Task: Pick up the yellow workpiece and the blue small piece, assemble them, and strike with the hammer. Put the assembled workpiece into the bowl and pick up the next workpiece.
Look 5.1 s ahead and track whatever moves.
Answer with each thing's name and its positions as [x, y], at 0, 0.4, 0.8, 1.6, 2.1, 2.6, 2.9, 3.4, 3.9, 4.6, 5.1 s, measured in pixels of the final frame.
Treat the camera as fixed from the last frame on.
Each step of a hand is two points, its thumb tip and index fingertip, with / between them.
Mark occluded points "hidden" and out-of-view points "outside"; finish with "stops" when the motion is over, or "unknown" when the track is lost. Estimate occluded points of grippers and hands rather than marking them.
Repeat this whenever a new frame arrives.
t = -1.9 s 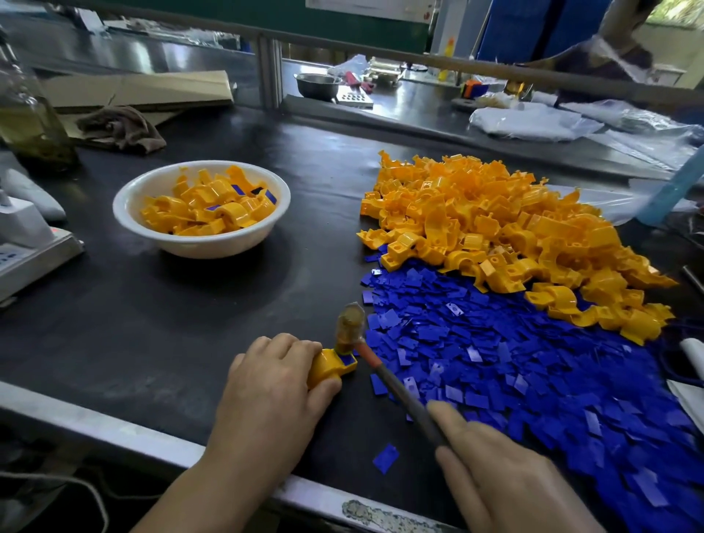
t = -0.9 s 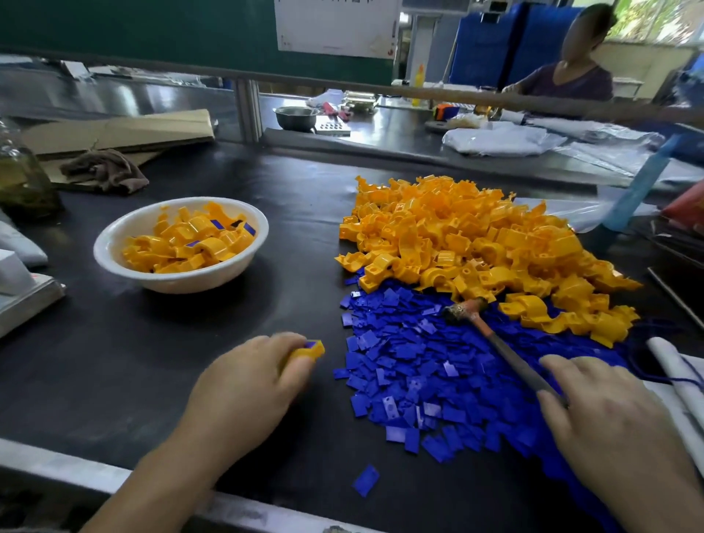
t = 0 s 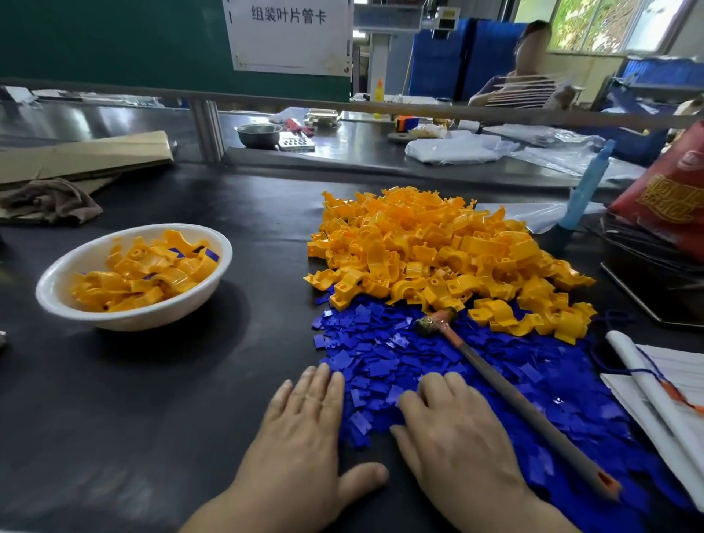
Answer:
yellow plastic clamp: hidden hidden hidden [418, 364] [385, 372] [275, 434] [310, 482] [318, 482] [351, 460] [376, 501] [380, 520]
yellow plastic clamp: hidden hidden hidden hidden [446, 406] [419, 433] stops
yellow plastic clamp: hidden hidden hidden hidden [440, 331] [446, 376] stops
small blue plastic piece: hidden hidden hidden hidden hidden hidden hidden hidden [476, 401] [381, 455] [386, 474]
left hand: [385, 461]/[339, 355] [419, 405]/[376, 323] [406, 385]/[366, 321] [409, 360]/[414, 353] [374, 362]/[382, 346] [273, 413]/[270, 391] [317, 455]/[324, 441] [329, 452]/[329, 432] [362, 444]/[357, 408] [374, 467]/[382, 431] [377, 485]/[389, 453]
right hand: [398, 446]/[412, 426] [450, 333]/[466, 303] [466, 318]/[470, 285] [416, 380]/[414, 330] [428, 354]/[440, 317] [438, 450]/[447, 414] [467, 467]/[504, 400] [467, 404]/[465, 394] [479, 396]/[464, 377] [379, 464]/[388, 420] [389, 502]/[375, 456]

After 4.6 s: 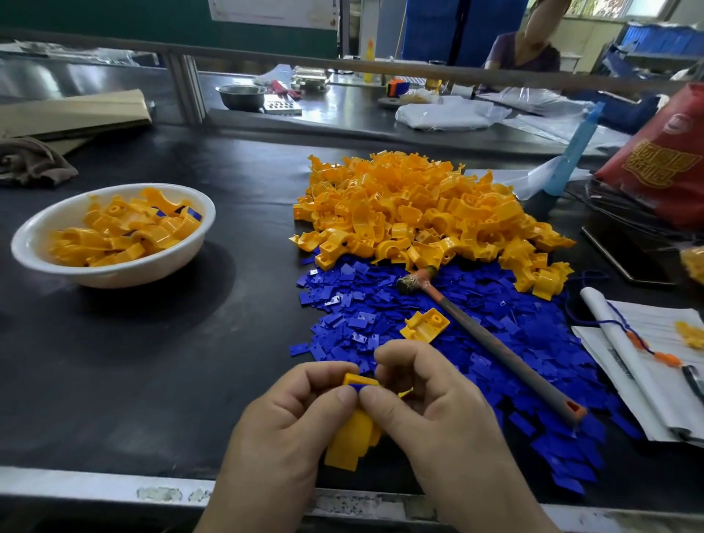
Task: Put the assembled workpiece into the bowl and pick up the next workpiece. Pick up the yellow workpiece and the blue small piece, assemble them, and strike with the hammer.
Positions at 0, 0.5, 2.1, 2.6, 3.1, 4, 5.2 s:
small hammer with grey and orange handle: [491, 343] [491, 343] [380, 326] [337, 350] [291, 375] [464, 298] [495, 328]
yellow plastic clamp: [353, 426] [356, 441] [253, 374] [265, 373] [264, 372] [198, 258] hidden
yellow plastic clamp: [397, 374] [397, 374] [397, 374] [397, 374] [397, 374] [397, 374] [360, 391]
small blue plastic piece: [359, 387] [362, 402] [266, 359] [277, 360] [278, 362] hidden hidden
left hand: [352, 397]/[360, 368] [354, 411]/[367, 385] [271, 386]/[244, 356] [278, 396]/[255, 370] [280, 387]/[257, 364] [187, 248]/[203, 251] [347, 392]/[354, 382]
right hand: [357, 395]/[366, 355] [364, 423]/[354, 389] [418, 385]/[397, 358] unknown

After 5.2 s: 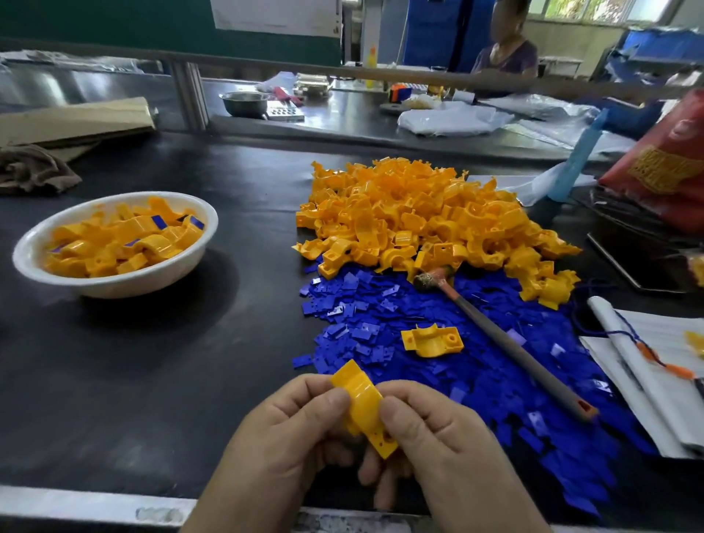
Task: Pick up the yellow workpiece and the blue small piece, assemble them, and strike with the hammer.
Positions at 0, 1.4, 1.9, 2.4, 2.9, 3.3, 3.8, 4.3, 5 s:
small hammer with grey and orange handle: [504, 341] [504, 341] [504, 341] [504, 341] [504, 341] [504, 341] [491, 331] [433, 323] [307, 410]
yellow plastic clamp: [364, 407] [332, 414] [360, 430] [368, 450] [365, 469] [360, 467] [262, 390] stops
small blue plastic piece: hidden hidden [400, 405] [380, 414] [369, 425] [363, 425] [273, 377] stops
left hand: [352, 411]/[358, 398] [353, 440]/[342, 388] [370, 437]/[359, 386] [384, 437]/[378, 393] [368, 442]/[372, 415] [366, 438]/[366, 415] [280, 385]/[262, 361] [280, 396]/[257, 368] [282, 394]/[260, 375]
right hand: [371, 394]/[351, 401] [456, 374]/[443, 365] [399, 405]/[389, 388] [380, 422]/[377, 410] [369, 425]/[364, 413] [368, 423]/[358, 414] [502, 355]/[506, 326] [455, 376]/[440, 362] [350, 465]/[334, 385]

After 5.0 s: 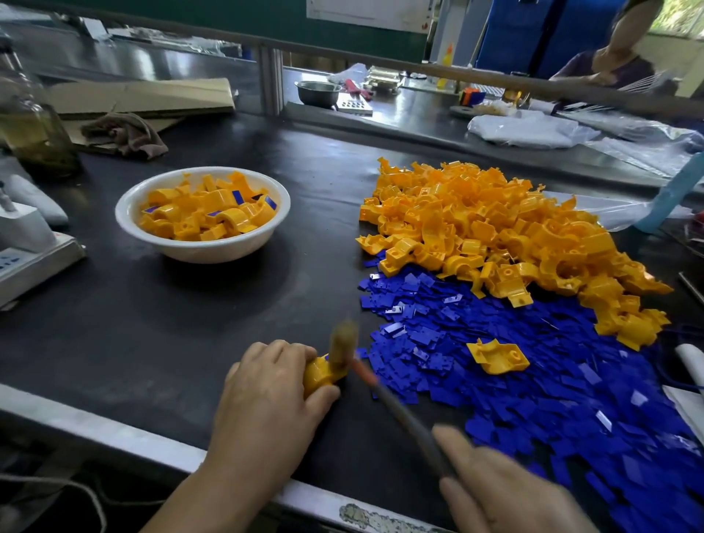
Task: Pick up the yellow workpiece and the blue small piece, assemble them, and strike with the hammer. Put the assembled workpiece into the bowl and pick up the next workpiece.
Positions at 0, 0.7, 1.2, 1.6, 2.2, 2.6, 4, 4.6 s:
small hammer with grey and orange handle: [396, 407] [448, 364] [577, 351] [604, 376] stops
yellow plastic clamp: [321, 374] [324, 372] [327, 356] [222, 178] hidden hidden hidden hidden
yellow plastic clamp: [497, 356] [497, 356] [497, 356] [497, 356] [453, 397] [366, 398] [372, 399] [400, 402]
small blue plastic piece: [336, 362] [337, 362] [331, 347] hidden hidden hidden hidden hidden
small blue plastic piece: hidden hidden hidden hidden hidden hidden [473, 337] [463, 357]
left hand: [340, 383]/[320, 360] [339, 388]/[320, 356] [340, 362]/[324, 358] [203, 145]/[238, 179] [441, 419]/[464, 370] [378, 419]/[384, 392] [369, 410]/[378, 369] [406, 413]/[401, 362]
right hand: [414, 469]/[409, 385] [481, 459]/[466, 386] [590, 395]/[592, 355] [509, 371]/[505, 326] [448, 399]/[452, 377] [510, 484]/[538, 381] [478, 327]/[467, 320] [459, 369]/[445, 364]

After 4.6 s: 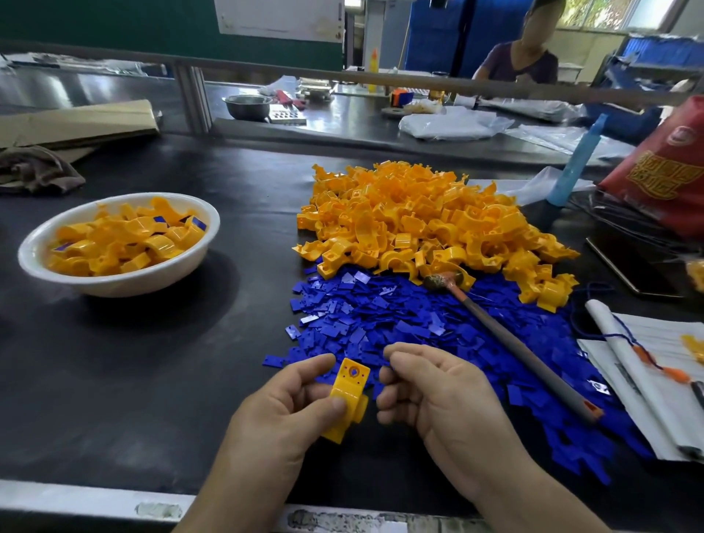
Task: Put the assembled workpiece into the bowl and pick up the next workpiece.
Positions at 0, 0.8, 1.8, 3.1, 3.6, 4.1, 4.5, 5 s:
small hammer with grey and orange handle: [508, 341] [508, 341] [508, 341] [508, 341] [492, 332] [369, 375] [350, 371] [326, 367]
yellow plastic clamp: [345, 400] [365, 421] [358, 460] [286, 425] [268, 411] [277, 390] stops
small blue plastic piece: [390, 346] [366, 386] [359, 421] [300, 399] [275, 385] [287, 373] stops
left hand: [342, 410]/[336, 361] [362, 437]/[356, 378] [350, 421]/[362, 410] [290, 384]/[303, 379] [300, 428]/[258, 393] [292, 406]/[272, 379] [292, 400]/[272, 376] [292, 399]/[270, 375]
right hand: [388, 358]/[375, 356] [370, 395]/[362, 377] [358, 419]/[355, 404] [497, 349]/[507, 314] [498, 349]/[496, 321] [403, 427]/[397, 368] unknown

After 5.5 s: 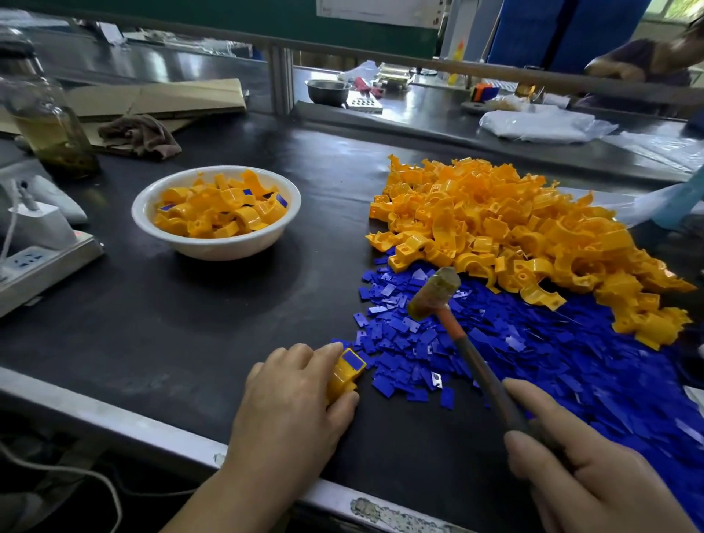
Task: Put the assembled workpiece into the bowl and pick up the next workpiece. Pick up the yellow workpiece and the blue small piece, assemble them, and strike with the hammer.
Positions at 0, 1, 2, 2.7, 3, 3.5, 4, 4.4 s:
small hammer with grey and orange handle: [475, 363] [567, 340] [589, 365] stops
yellow plastic clamp: [344, 374] hidden [251, 215] stops
yellow plastic clamp: hidden hidden hidden [403, 277] [462, 411] [328, 390] [388, 408] [377, 385]
small blue plastic piece: [353, 360] hidden [266, 213] stops
left hand: [356, 395]/[342, 353] [307, 241]/[271, 206] [408, 256]/[389, 240] [379, 270]/[398, 264] [456, 429]/[469, 395] [351, 417]/[361, 371] [405, 435]/[382, 399] [383, 386]/[381, 362]
right hand: [494, 428]/[502, 365] [562, 385]/[576, 354] [483, 411]/[506, 369] [517, 373]/[524, 343] [482, 396]/[470, 365] [378, 387]/[361, 352] [461, 374]/[460, 363] [476, 352]/[471, 354]

